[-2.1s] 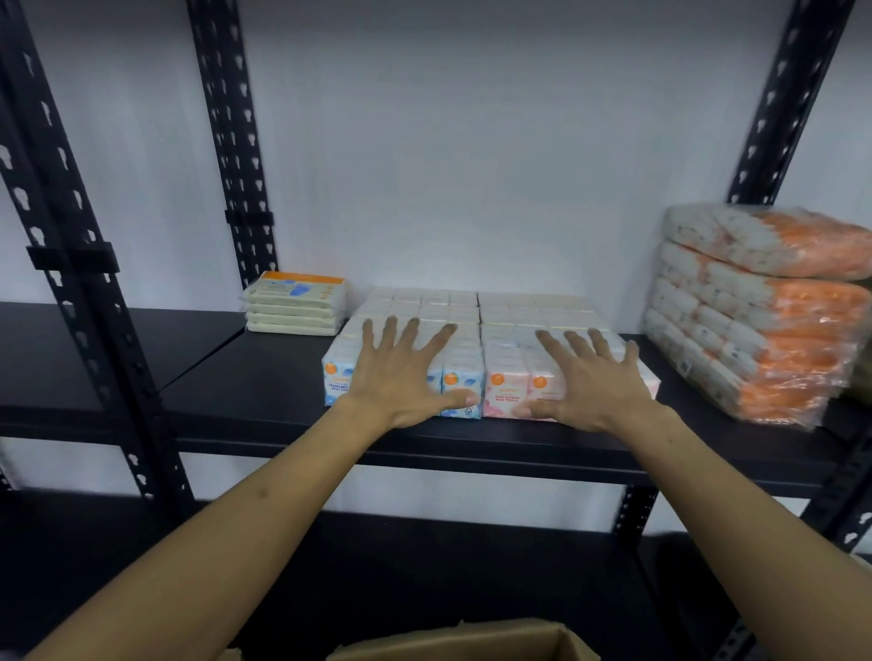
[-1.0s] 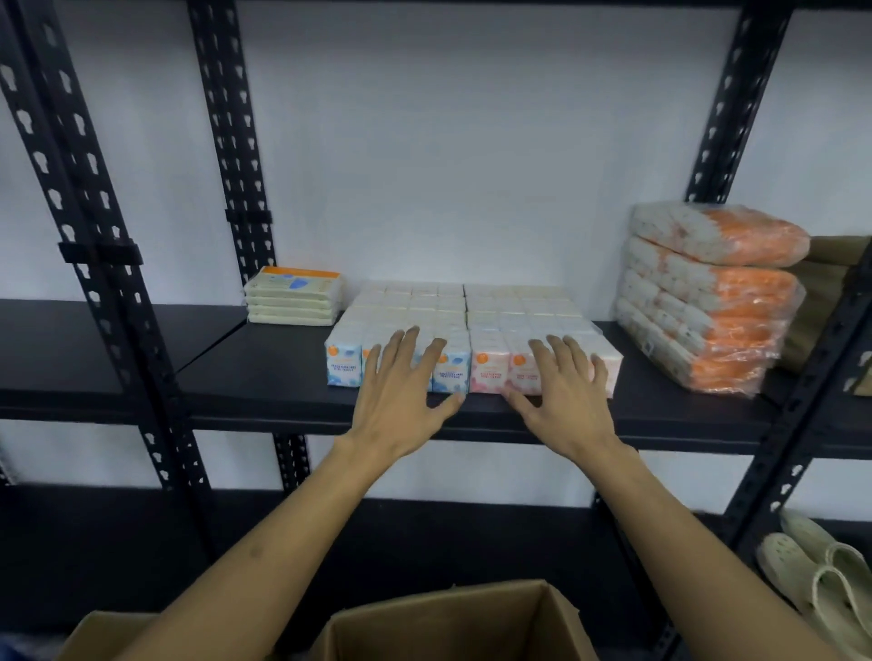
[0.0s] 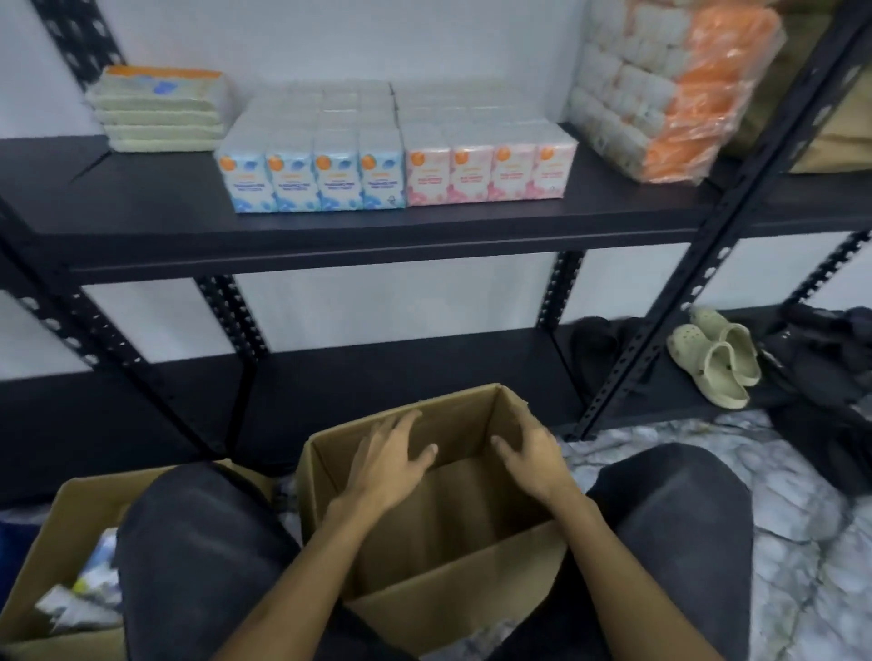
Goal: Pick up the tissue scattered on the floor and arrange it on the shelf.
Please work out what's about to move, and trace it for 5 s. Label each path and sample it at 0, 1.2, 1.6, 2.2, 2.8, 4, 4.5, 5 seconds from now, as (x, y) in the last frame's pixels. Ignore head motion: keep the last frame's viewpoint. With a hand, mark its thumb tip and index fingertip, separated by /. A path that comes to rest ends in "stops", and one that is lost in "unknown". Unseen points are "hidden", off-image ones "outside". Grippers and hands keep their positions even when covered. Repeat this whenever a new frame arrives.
small blue and white tissue pack: hidden outside outside outside (755, 582) (138, 224) (136, 202) (153, 183)
small blue and white tissue pack: hidden outside outside outside (770, 640) (199, 198) (162, 179) (193, 187)
left hand: (436, 442)/(418, 405) outside outside outside (762, 582)/(742, 564) (123, 205)/(164, 211) (107, 147)/(174, 176) (146, 179)/(187, 185)
right hand: (492, 438)/(508, 406) outside outside outside (760, 631)/(771, 640) (188, 203)/(209, 165) (143, 193)/(129, 164) (172, 197)/(156, 121)

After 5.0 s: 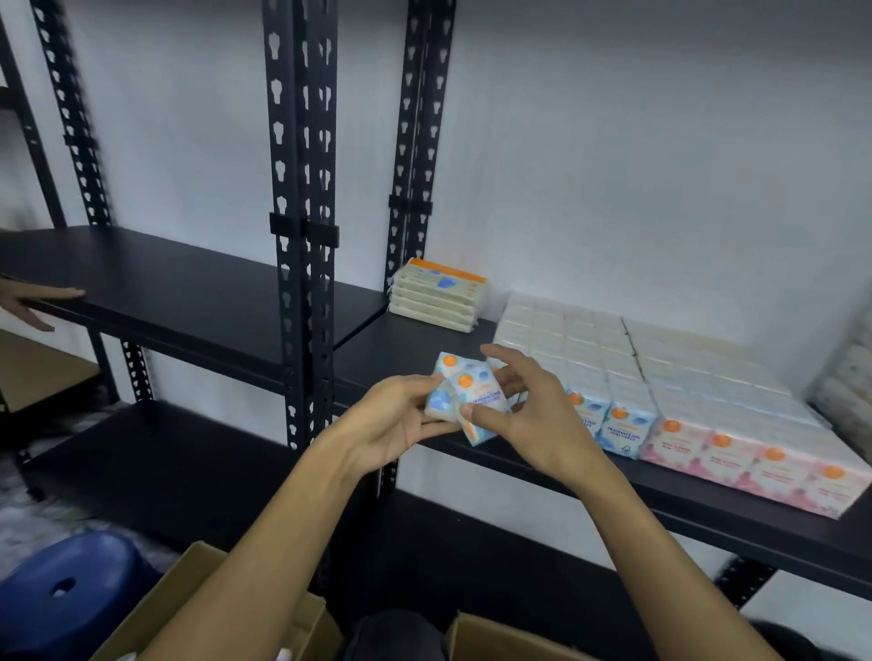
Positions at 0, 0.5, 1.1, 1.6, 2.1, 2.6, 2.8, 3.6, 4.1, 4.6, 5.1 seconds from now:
small blue and white tissue pack: (448, 384) (460, 370) (460, 376) (461, 377) (460, 379) (458, 381) (458, 380) hidden hidden hidden hidden
small blue and white tissue pack: (481, 402) (493, 317) (471, 354) stops
left hand: (446, 380)/(465, 387) (454, 351)/(446, 359) (470, 397)/(452, 368) (470, 397)/(452, 367) (469, 397)/(451, 368) (469, 401)/(451, 348) (469, 399)/(452, 349) (572, 358)/(550, 328) outside unknown
right hand: (466, 408)/(479, 347) (481, 301)/(497, 295) (454, 345)/(471, 338) (450, 351)/(462, 328) (454, 377)/(470, 355) (472, 337)/(484, 316) (519, 350)/(534, 334) (664, 379)/(668, 364) outside unknown

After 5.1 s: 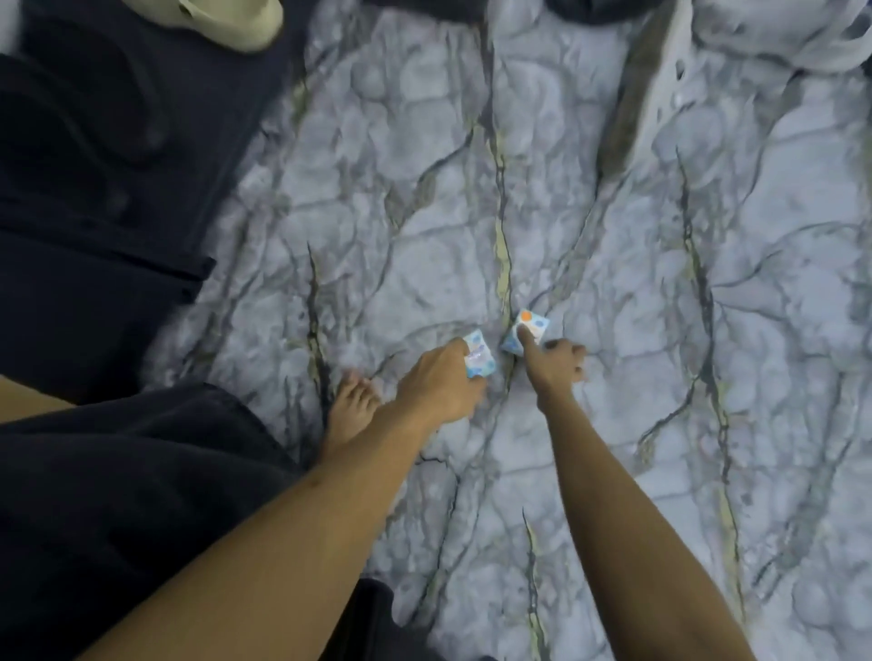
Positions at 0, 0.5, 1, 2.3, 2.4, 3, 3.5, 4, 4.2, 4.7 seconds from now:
small blue and white tissue pack: (477, 354) (478, 357) (400, 319) hidden hidden hidden hidden hidden hidden hidden
small blue and white tissue pack: (527, 331) (523, 342) (534, 369) hidden hidden hidden hidden hidden hidden hidden
left hand: (481, 378)/(467, 350) (475, 354)/(464, 326) (412, 331)/(404, 316) unknown
right hand: (520, 330)/(550, 349) (510, 347)/(537, 351) (516, 384)/(547, 384) unknown

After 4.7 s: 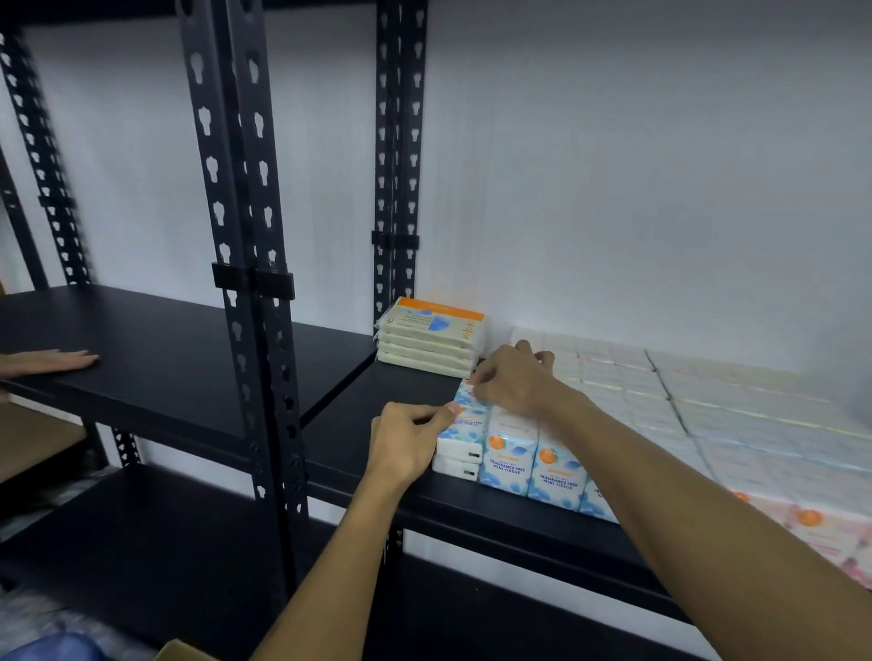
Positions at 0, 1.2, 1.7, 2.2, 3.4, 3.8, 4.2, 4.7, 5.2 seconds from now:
left hand: (455, 404)/(451, 410) (463, 371)/(472, 387) (453, 380)/(459, 386) (434, 352)/(467, 384) (431, 352)/(453, 360) (477, 395)/(472, 388) (635, 398)/(588, 356) (683, 520)/(639, 432) (692, 512)/(639, 430)
right hand: (477, 386)/(468, 382) (543, 400)/(554, 382) (544, 400)/(553, 383) (485, 407)/(502, 374) (495, 455)/(507, 343) (656, 518)/(665, 414) (767, 527)/(768, 412) (803, 554)/(810, 466) (807, 553)/(806, 454)

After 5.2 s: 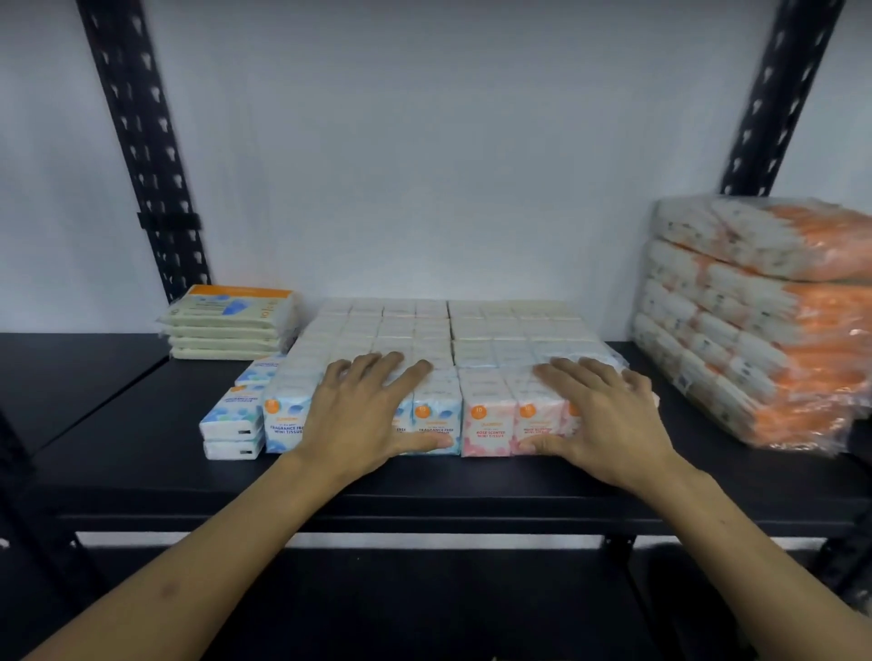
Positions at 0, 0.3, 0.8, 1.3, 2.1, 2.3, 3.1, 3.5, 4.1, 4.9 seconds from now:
left hand: (446, 438)/(416, 376) (493, 435)/(458, 349) (530, 423)/(485, 364) (790, 285)/(723, 253) (864, 247)/(835, 204) (838, 200)/(825, 183) (757, 270)/(721, 310) (754, 254)/(705, 311) (370, 273)/(381, 291) (199, 371)/(175, 357)
right hand: (521, 448)/(537, 367) (615, 358)/(634, 340) (665, 360)/(662, 353) (809, 343)/outside (772, 329)/(837, 282) (815, 303)/outside (797, 332)/(863, 283) (790, 339)/(850, 291) (549, 350)/(559, 322) (278, 345)/(291, 343)

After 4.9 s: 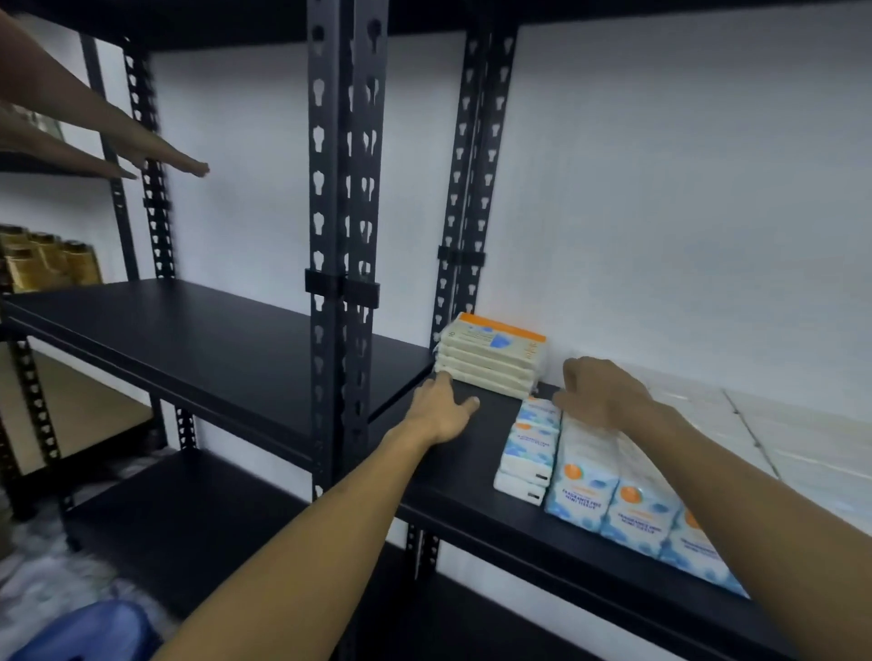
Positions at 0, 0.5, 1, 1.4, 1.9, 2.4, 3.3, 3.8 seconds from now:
left hand: (479, 396)/(453, 376) (446, 339)/(430, 321) (452, 344)/(446, 330) (457, 345)/(446, 331) (455, 342)/(442, 327) stops
right hand: (558, 393)/(574, 395) (518, 376)/(521, 341) (517, 371)/(520, 341) (515, 386)/(519, 340) stops

